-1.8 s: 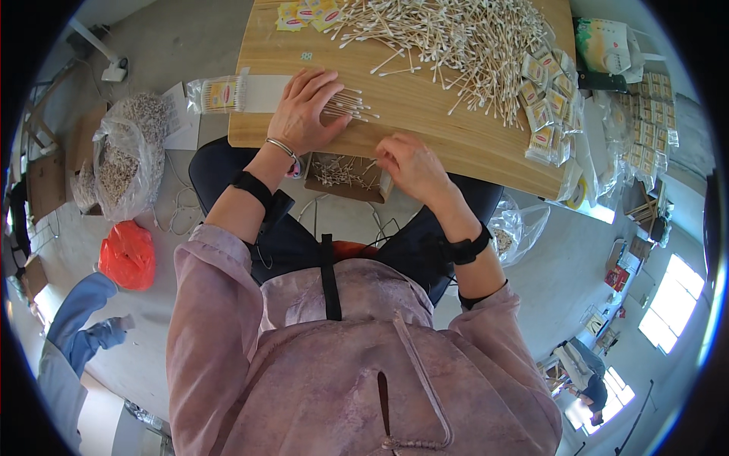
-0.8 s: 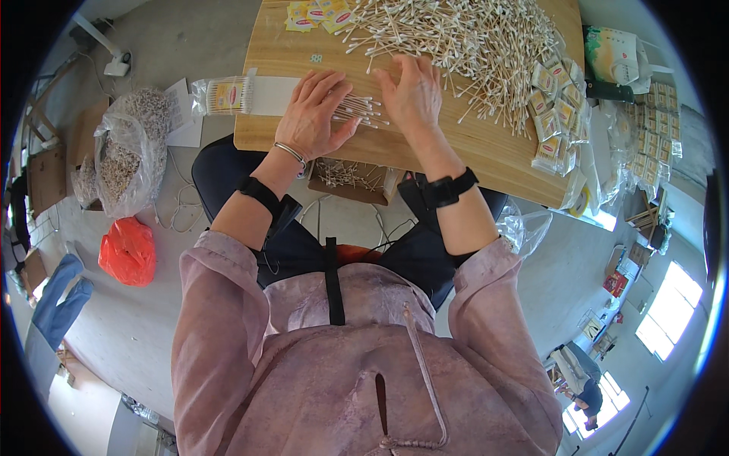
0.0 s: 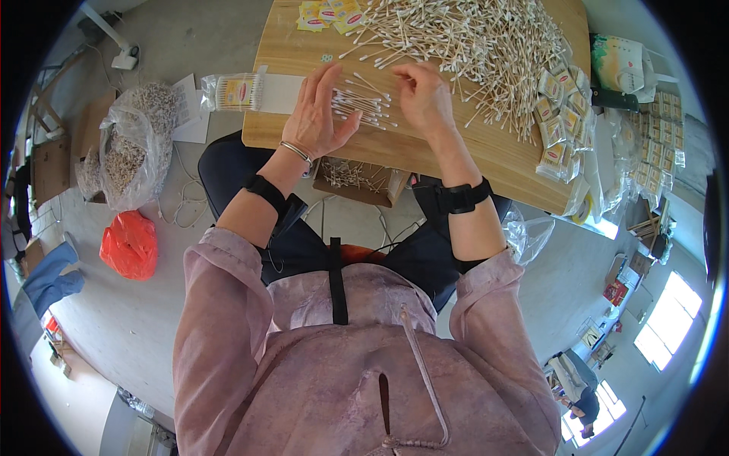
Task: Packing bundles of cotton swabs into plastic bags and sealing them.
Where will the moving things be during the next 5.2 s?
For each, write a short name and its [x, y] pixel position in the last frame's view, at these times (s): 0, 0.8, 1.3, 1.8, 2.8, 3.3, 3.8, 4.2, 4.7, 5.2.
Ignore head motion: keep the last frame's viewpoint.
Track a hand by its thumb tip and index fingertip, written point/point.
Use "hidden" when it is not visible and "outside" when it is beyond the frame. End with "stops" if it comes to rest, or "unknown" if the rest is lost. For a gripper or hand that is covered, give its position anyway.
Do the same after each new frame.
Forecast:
bundle of cotton swabs: [360, 105] [359, 106] [348, 103] [360, 97] [354, 99] [345, 98] [341, 95] [349, 99] [332, 94] [338, 99]
left hand: [355, 112]/[341, 67] [343, 106]/[336, 65] [323, 96]/[330, 62] [328, 94]/[336, 64] [316, 80]/[319, 56] [314, 82]/[321, 59] [317, 83]/[325, 60] [319, 75]/[327, 54] [299, 73]/[310, 53] [308, 76]/[321, 56]
right hand: [397, 82]/[391, 73] [393, 85]/[392, 78] [357, 105]/[374, 75] [353, 117]/[401, 67] [354, 106]/[382, 70] [345, 121]/[373, 72] [338, 111]/[357, 73] [381, 90]/[389, 70] [351, 82]/[355, 65] [373, 86]/[371, 61]

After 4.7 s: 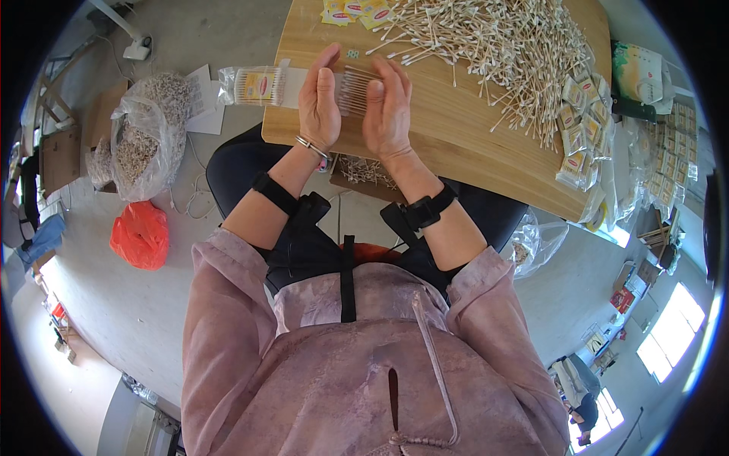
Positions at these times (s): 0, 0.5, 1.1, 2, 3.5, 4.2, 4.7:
left hand: [325, 70]/[336, 49] [334, 73]/[347, 52] [309, 65]/[329, 47] [301, 87]/[311, 64] [363, 139]/[356, 108] [368, 135]/[357, 103] [370, 128]/[355, 96]
right hand: [378, 81]/[382, 64] [402, 87]/[398, 60] [337, 134]/[366, 84] [341, 120]/[374, 70] [353, 123]/[369, 74] unknown

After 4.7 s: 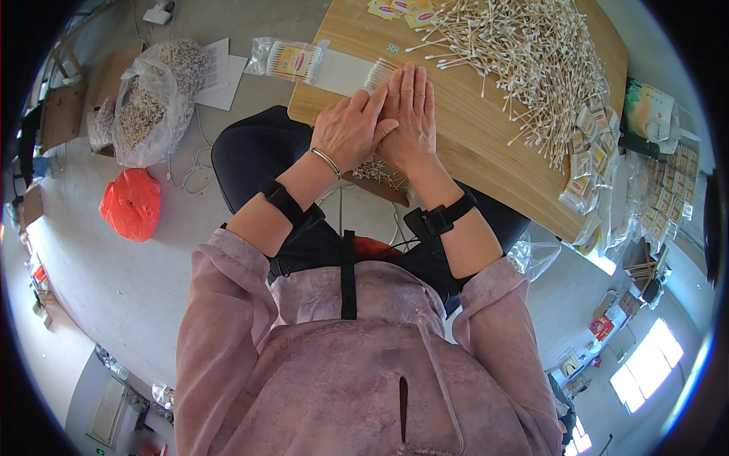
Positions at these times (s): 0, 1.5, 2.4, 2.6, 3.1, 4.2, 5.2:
left hand: [394, 123]/[384, 89] [398, 134]/[383, 87] [372, 127]/[383, 87] [365, 126]/[380, 81] [368, 121]/[381, 79] [382, 64]/[380, 57] [363, 58]/[368, 41]

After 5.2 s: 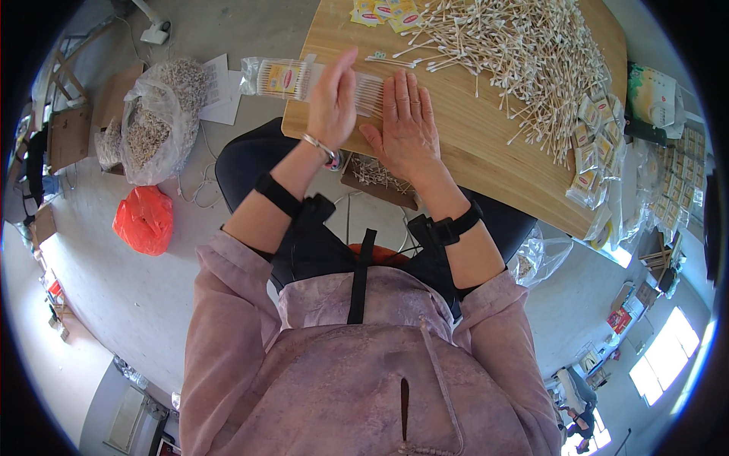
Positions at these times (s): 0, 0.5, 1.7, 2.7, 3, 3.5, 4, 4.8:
bundle of cotton swabs: [371, 96] [371, 98] [363, 94] [358, 93] stops
left hand: [352, 68]/[356, 50] [355, 91]/[371, 68] [345, 86]/[348, 54] [336, 84]/[344, 55] [332, 81]/[339, 55] stops

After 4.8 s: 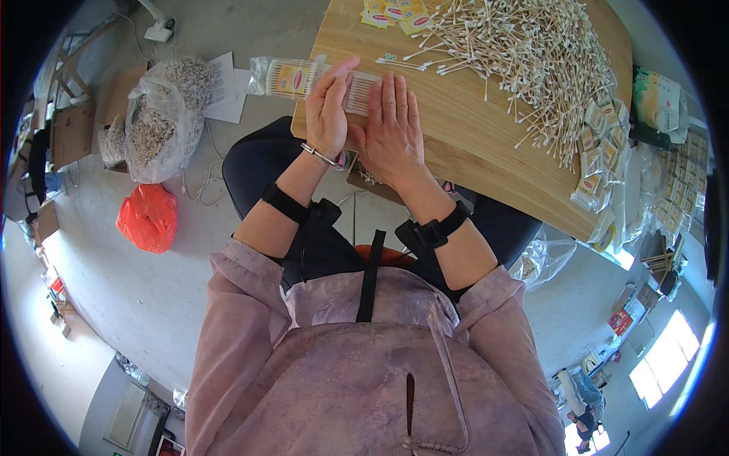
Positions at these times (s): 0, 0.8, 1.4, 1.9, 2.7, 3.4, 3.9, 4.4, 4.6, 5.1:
bundle of cotton swabs: [363, 95] [359, 95] [355, 92] stops
left hand: [340, 79]/[353, 59] [341, 84]/[351, 63] [335, 76]/[347, 57] [335, 99]/[358, 64] [336, 81]/[341, 57] stops
right hand: [352, 127]/[381, 83] [350, 128]/[375, 86] [340, 124]/[371, 83] [347, 128]/[369, 89] [338, 124]/[359, 83] [340, 123]/[359, 82] [342, 116]/[362, 72] [343, 121]/[359, 80] [343, 122]/[359, 79] [347, 121]/[365, 69]

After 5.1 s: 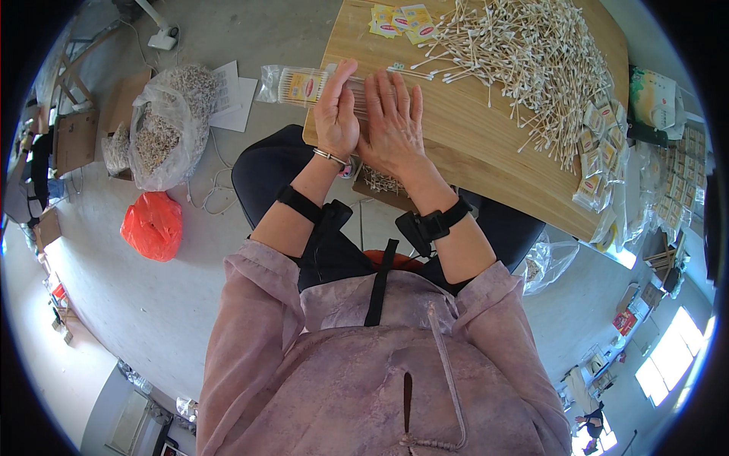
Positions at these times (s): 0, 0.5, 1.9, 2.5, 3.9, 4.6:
right hand: [357, 129]/[373, 78] [382, 81]/[383, 77] [351, 135]/[368, 92] [343, 139]/[360, 92] [365, 103]/[362, 73] [401, 88]/[405, 66]

